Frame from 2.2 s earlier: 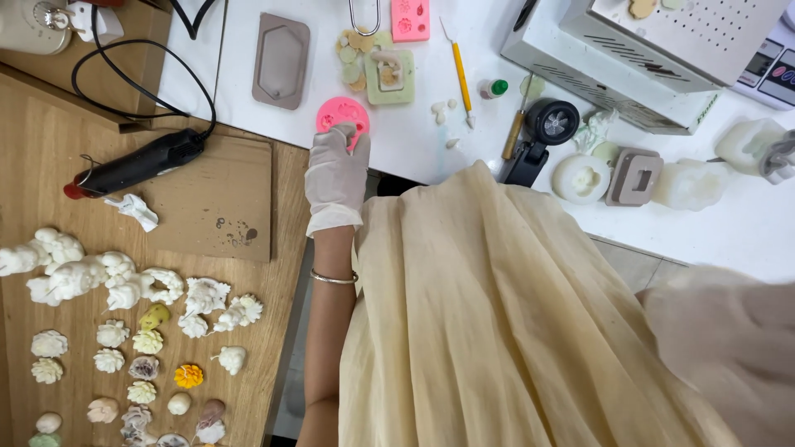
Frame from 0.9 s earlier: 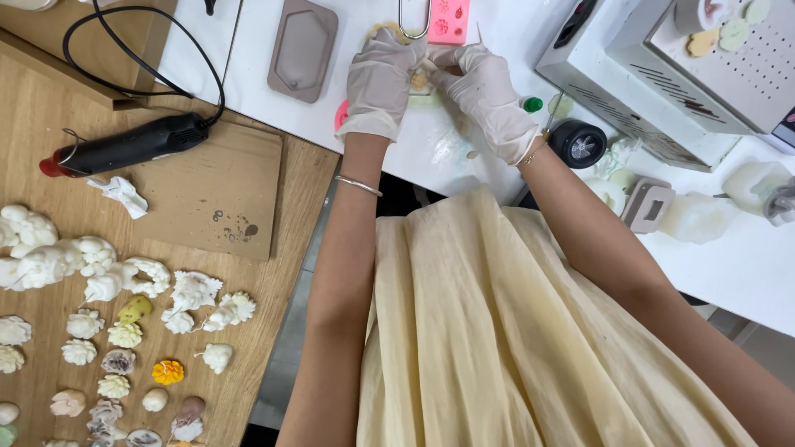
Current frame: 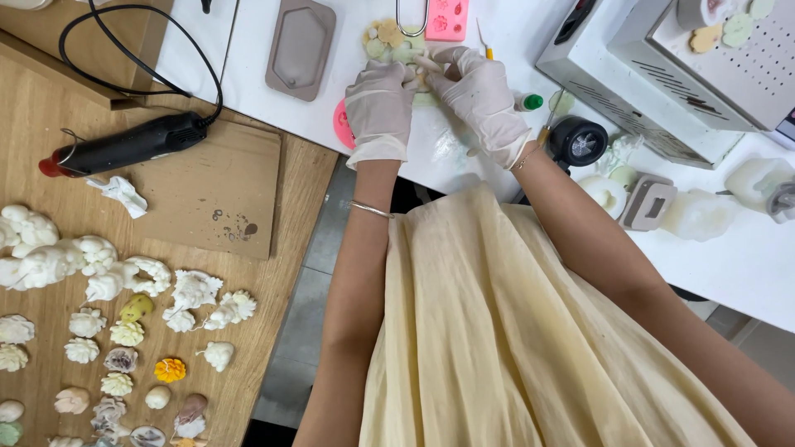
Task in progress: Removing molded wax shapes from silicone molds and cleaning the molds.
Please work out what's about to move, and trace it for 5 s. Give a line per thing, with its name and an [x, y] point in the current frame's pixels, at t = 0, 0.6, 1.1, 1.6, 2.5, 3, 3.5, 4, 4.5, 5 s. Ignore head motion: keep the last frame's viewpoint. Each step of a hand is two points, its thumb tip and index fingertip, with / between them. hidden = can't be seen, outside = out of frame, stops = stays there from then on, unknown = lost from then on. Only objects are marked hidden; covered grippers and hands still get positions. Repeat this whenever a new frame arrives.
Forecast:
left hand: [417, 81]/[404, 80] [416, 81]/[405, 78] [417, 80]/[407, 79] [421, 82]/[402, 79] [423, 85]/[399, 68] [414, 80]/[400, 71] [413, 79]/[403, 66] [408, 74]/[406, 63] [412, 80]/[406, 75] [418, 92]/[412, 90]
right hand: [429, 78]/[437, 56] [459, 77]/[451, 53] [446, 73]/[443, 61] [442, 74]/[445, 59] [440, 72]/[445, 61] [442, 77]/[446, 61] [442, 78]/[447, 62] [442, 73]/[446, 59] [438, 69]/[441, 58] [433, 71]/[440, 63]

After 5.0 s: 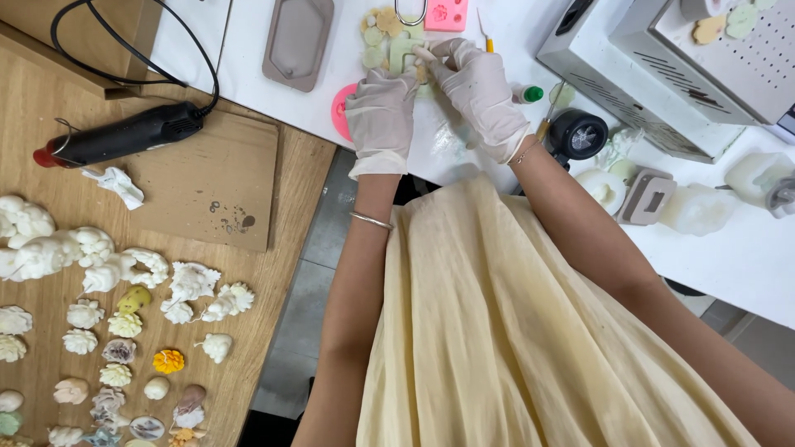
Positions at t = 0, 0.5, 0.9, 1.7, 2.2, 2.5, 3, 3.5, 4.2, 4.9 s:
left hand: [414, 84]/[409, 82] [415, 85]/[402, 72] [405, 95]/[378, 81] [332, 137]/[297, 103] [373, 81]/[365, 67] [432, 74]/[426, 62] [491, 102]/[492, 98] [437, 87]/[436, 73] [437, 82]/[428, 72] [461, 90]/[451, 79]
right hand: [430, 63]/[436, 55] [431, 62]/[436, 52] [457, 61]/[455, 51] [368, 292]/[379, 271] [492, 172]/[489, 172] [535, 186]/[532, 193] [546, 191]/[541, 195] [530, 180]/[527, 183] stops

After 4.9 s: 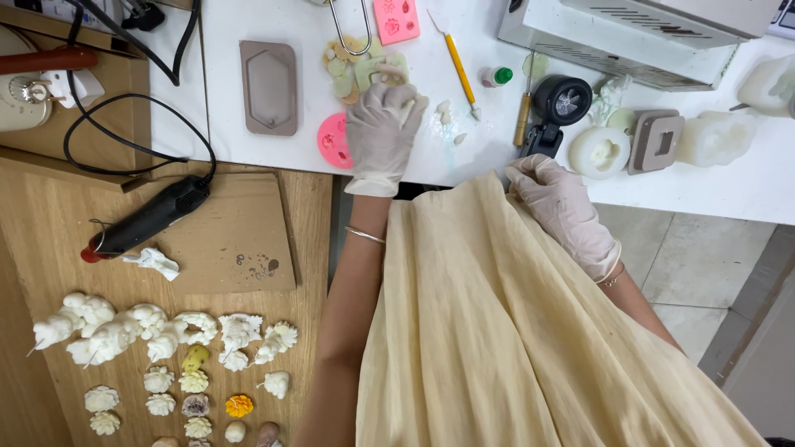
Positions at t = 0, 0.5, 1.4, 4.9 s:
black handheld fan: [555, 110] [555, 110] [555, 110] outside
left hand: [420, 100]/[408, 91] [464, 124]/[447, 98] [338, 179]/[299, 145] [423, 203]/[378, 179]
right hand: [511, 173]/[513, 173] [511, 170]/[511, 172] [374, 182]/[358, 148] outside

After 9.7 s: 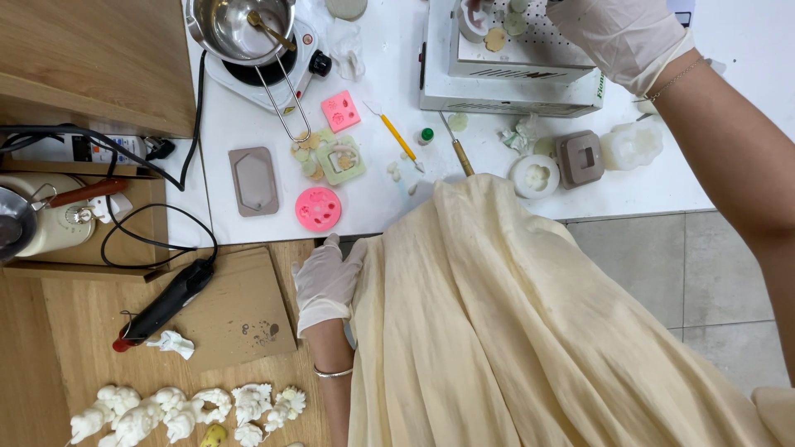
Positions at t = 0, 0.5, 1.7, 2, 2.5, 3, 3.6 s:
black handheld fan: hidden hidden [510, 11] [512, 11] [526, 6] hidden hidden
left hand: [361, 242]/[331, 235] [362, 242]/[331, 236] [364, 242]/[333, 237] [364, 242]/[334, 237] [365, 242]/[334, 236] [358, 218]/[290, 205] [358, 210]/[292, 192]
right hand: [565, 1]/[568, 12] [562, 2]/[569, 17] [539, 27]/[543, 13] [541, 21]/[548, 14] [544, 11]/[551, 17] unknown

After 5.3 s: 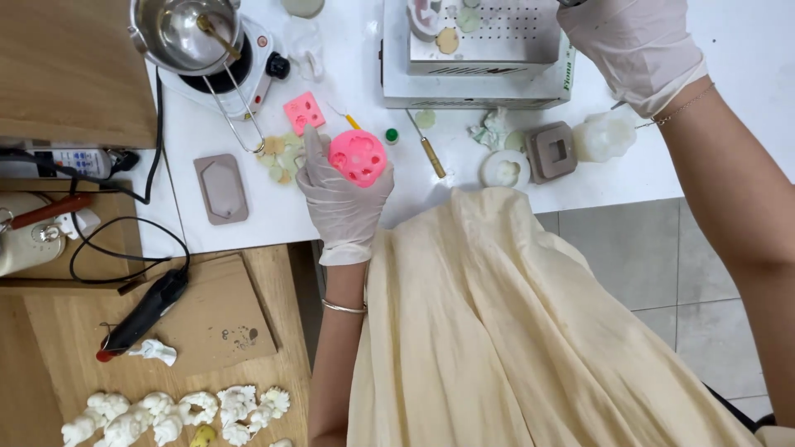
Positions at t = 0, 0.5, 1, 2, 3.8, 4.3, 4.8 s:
round pink silicone mold: [358, 158] [451, 54] [491, 18] [502, 7] stops
square pink silicone mold: [303, 113] [303, 113] [303, 113] [303, 113] [303, 113] [315, 100] [356, 115]
black handheld fan: [570, 3] outside outside outside hidden hidden hidden
left hand: [386, 165]/[309, 128] [480, 77]/outside [512, 53]/outside [422, 169]/[362, 112] [334, 118]/[312, 78] [326, 122]/[294, 96] [378, 141]/[340, 122]
right hand: [574, 1]/[579, 8] outside [576, 24]/outside [595, 22]/outside [735, 48]/[737, 51] unknown

